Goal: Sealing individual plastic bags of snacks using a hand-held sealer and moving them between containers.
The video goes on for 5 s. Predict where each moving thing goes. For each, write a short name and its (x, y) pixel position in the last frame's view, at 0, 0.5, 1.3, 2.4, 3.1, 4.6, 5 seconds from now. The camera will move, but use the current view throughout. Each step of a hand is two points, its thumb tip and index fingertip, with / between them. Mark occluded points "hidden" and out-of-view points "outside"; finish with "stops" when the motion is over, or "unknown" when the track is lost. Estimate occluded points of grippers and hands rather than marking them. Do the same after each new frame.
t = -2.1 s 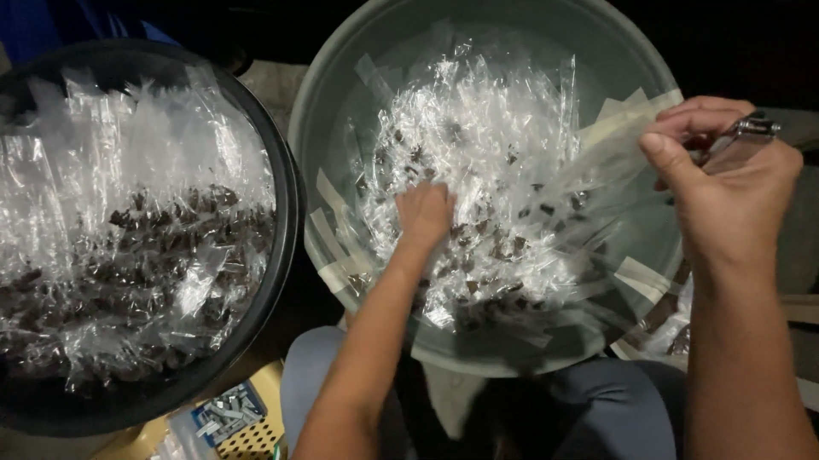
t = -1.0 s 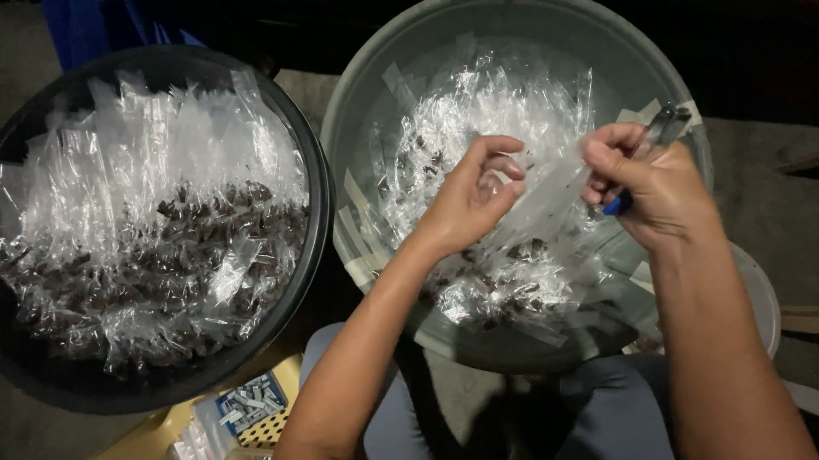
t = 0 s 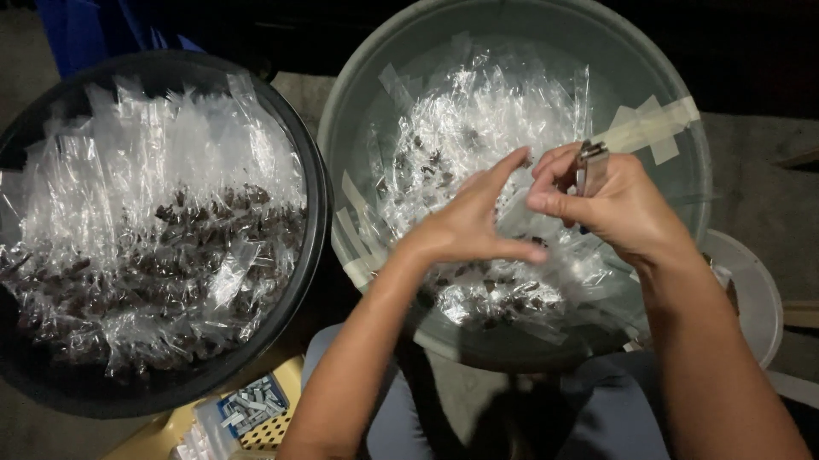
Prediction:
metal stapler with blue tips: (590, 172) (636, 149) (660, 142) (703, 150) (633, 149) (603, 164) (732, 131)
bunch of clear snack bags: (518, 224) (546, 210) (514, 221) hidden hidden hidden hidden
bunch of clear snack bags: hidden hidden hidden (485, 164) (514, 162) (526, 210) (575, 197)
left hand: (542, 256)/(531, 155) (545, 188)/(548, 221) (457, 253)/(471, 263) (478, 162)/(474, 157) (524, 151)/(518, 146) (520, 166)/(549, 177) (503, 240)/(489, 262)
right hand: (531, 201)/(538, 197) (594, 118)/(585, 124) (683, 86)/(656, 123) (684, 109)/(655, 137) (590, 137)/(582, 141) (543, 190)/(530, 156) (644, 134)/(663, 129)

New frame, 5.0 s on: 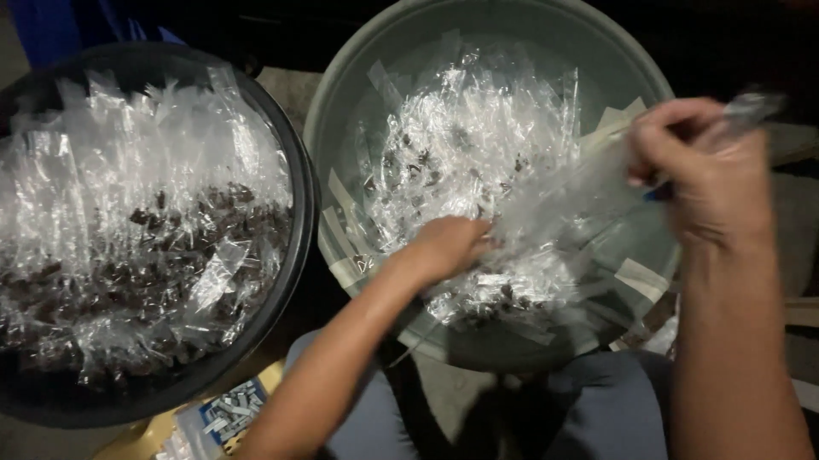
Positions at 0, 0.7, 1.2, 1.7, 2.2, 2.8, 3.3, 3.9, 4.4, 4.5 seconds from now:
metal stapler with blue tips: (717, 134) (735, 130) (622, 156) (602, 157) (565, 163) (632, 139) (664, 143) (722, 148) (671, 145) (637, 150)
bunch of clear snack bags: (563, 198) (577, 174) (525, 206) (533, 226) (498, 206) (510, 221) (204, 165) hidden hidden hidden
bunch of clear snack bags: hidden hidden hidden hidden hidden hidden hidden (522, 172) (500, 169) (503, 180)
left hand: (492, 240)/(477, 263) (469, 250)/(472, 254) (499, 186)/(510, 179) (540, 210)/(541, 223) (501, 188)/(502, 220) (465, 249)/(469, 263) (257, 199)/(210, 176) (532, 163)/(521, 158) (504, 136)/(502, 140) (508, 134)/(500, 136)
right hand: (631, 136)/(650, 131) (653, 114)/(669, 116) (555, 167)/(550, 126) (536, 174)/(551, 169) (544, 130)/(511, 136) (638, 89)/(622, 130) (663, 95)/(632, 130) (725, 95)/(678, 127) (628, 118)/(620, 138) (586, 134)/(583, 141)

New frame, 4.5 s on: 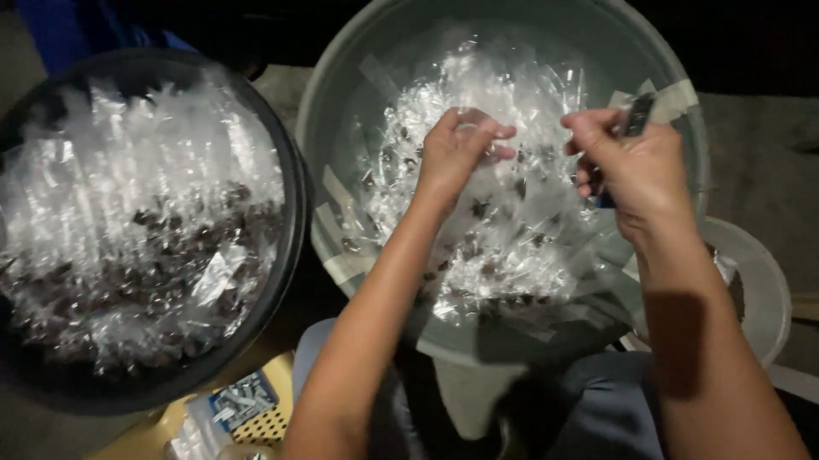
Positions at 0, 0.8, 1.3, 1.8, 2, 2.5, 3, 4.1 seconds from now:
metal stapler with blue tips: (628, 138) (590, 144) (581, 149) (649, 127) (649, 137) outside (682, 132) (574, 149)
bunch of clear snack bags: (493, 172) (504, 180) (499, 187) (544, 181) (538, 195) (644, 146) (580, 192) (514, 206)
left hand: (496, 125)/(489, 127) (498, 178)/(500, 176) (497, 182)/(502, 176) (508, 216)/(525, 161) (521, 227)/(530, 163) (568, 217)/(550, 177) (493, 134)/(502, 126) (511, 199)/(521, 216)
right hand: (573, 122)/(572, 130) (534, 144)/(536, 134) (520, 157)/(523, 145) (580, 129)/(577, 100) (573, 148)/(585, 142) (716, 102)/(742, 102) (606, 136)/(618, 109) (560, 107)/(519, 134)

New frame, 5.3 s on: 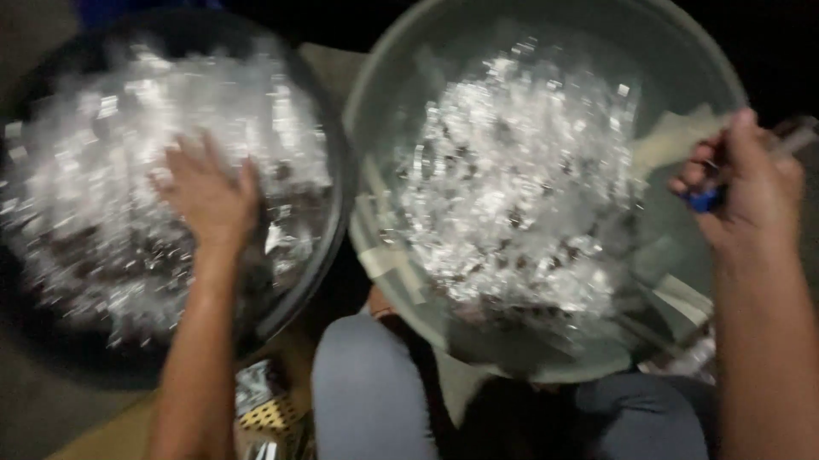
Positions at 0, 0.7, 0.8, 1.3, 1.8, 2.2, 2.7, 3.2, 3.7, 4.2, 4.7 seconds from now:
metal stapler with blue tips: (749, 162) (802, 159) (789, 157) (693, 154) (669, 164) (682, 160) (659, 172) (668, 163) (686, 165) (755, 156) (664, 171)
bunch of clear snack bags: hidden (571, 205) (574, 185) (549, 196) (523, 178) (564, 203) (549, 202) (559, 196) (575, 226) (603, 170) (563, 232)
left hand: (248, 156)/(200, 132) (578, 204)/(565, 219) (575, 174)/(563, 185) (548, 186)/(551, 181) (523, 139)/(520, 134) (569, 196)/(562, 185) (546, 157)/(526, 148) (543, 162)/(557, 155) (569, 212)/(595, 182) (509, 135)/(496, 133) (556, 171)/(537, 131)
right hand: (739, 112)/(718, 145) (774, 109)/(751, 142) (758, 112)/(738, 143) (635, 132)/(636, 133) (598, 162)/(601, 154) (614, 154)/(611, 133) (591, 184)/(589, 158) (593, 168)/(608, 165) (611, 173)/(611, 160) (655, 159)/(678, 154) (589, 188)/(586, 145)

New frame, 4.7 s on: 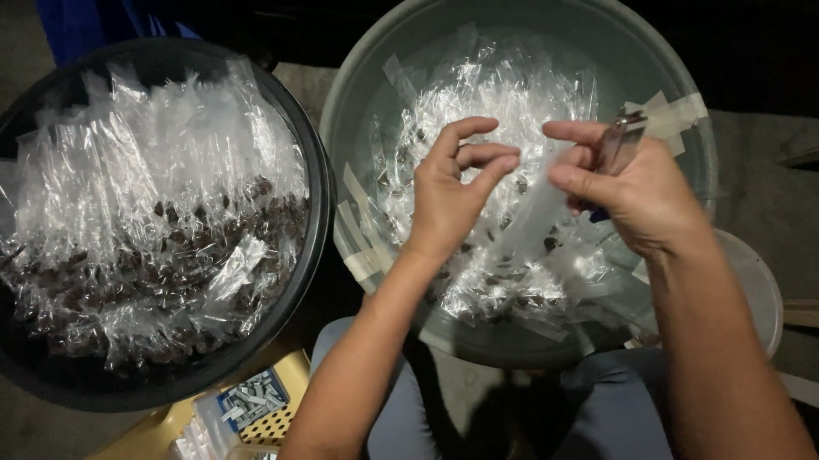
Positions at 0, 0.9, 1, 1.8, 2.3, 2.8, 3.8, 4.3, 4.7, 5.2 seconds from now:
metal stapler with blue tips: (616, 153) (629, 149) (651, 140) (620, 146) (606, 191) (677, 215) (715, 150) (631, 143) (617, 141) (620, 143)
bunch of clear snack bags: (531, 217) (544, 209) (550, 202) (549, 218) (63, 186) (221, 143) hidden hidden hidden hidden
bunch of clear snack bags: hidden hidden hidden hidden hidden hidden hidden hidden (466, 178) (542, 204)
left hand: (517, 160)/(497, 125) (558, 197)/(565, 197) (552, 186)/(554, 217) (545, 228)/(548, 239) (91, 203)/(64, 218) (251, 198)/(198, 137) (518, 189)/(509, 170) (468, 186)/(411, 151) (461, 146)/(466, 154) (514, 216)/(529, 204)
right hand: (551, 175)/(546, 135) (558, 164)/(576, 167) (575, 144)/(591, 139) (611, 90)/(597, 140) (580, 202)/(584, 200) (647, 214)/(663, 224) (668, 136)/(670, 143) (592, 141)/(592, 143) (572, 143)/(572, 142) (572, 120)/(582, 121)

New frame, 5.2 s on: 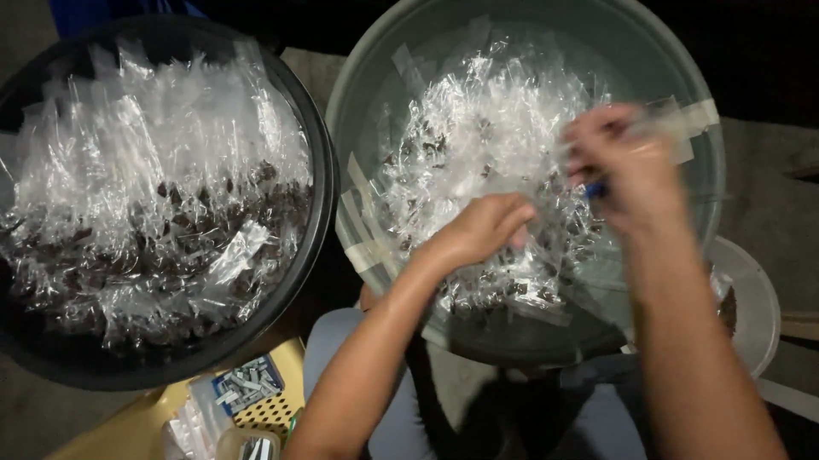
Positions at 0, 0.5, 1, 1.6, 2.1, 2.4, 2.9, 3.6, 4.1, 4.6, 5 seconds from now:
metal stapler with blue tips: (627, 147) (750, 119) (647, 134) (596, 145) (605, 147) (632, 141) (619, 144) (596, 152) (672, 136) (656, 148) (672, 155)
bunch of clear snack bags: (544, 204) (615, 161) (553, 184) (521, 200) (519, 194) (524, 197) (521, 206) (538, 190) (552, 227) (132, 126) (146, 123)
left hand: (516, 216)/(532, 204) (481, 214)/(476, 221) (498, 140)/(506, 137) (534, 172)/(522, 151) (524, 161)/(521, 146) (523, 161)/(519, 164) (529, 166)/(549, 153) (537, 172)/(536, 208) (524, 256)/(516, 275) (176, 163)/(121, 146) (252, 153)/(202, 99)
right hand: (580, 121)/(590, 122) (671, 101)/(680, 100) (579, 144)/(582, 125) (538, 161)/(548, 163) (546, 162)/(545, 143) (561, 157)/(569, 145) (553, 161)/(565, 154) (583, 115)/(552, 122) (682, 77)/(658, 130) (661, 93)/(627, 125) (668, 108)/(624, 129)

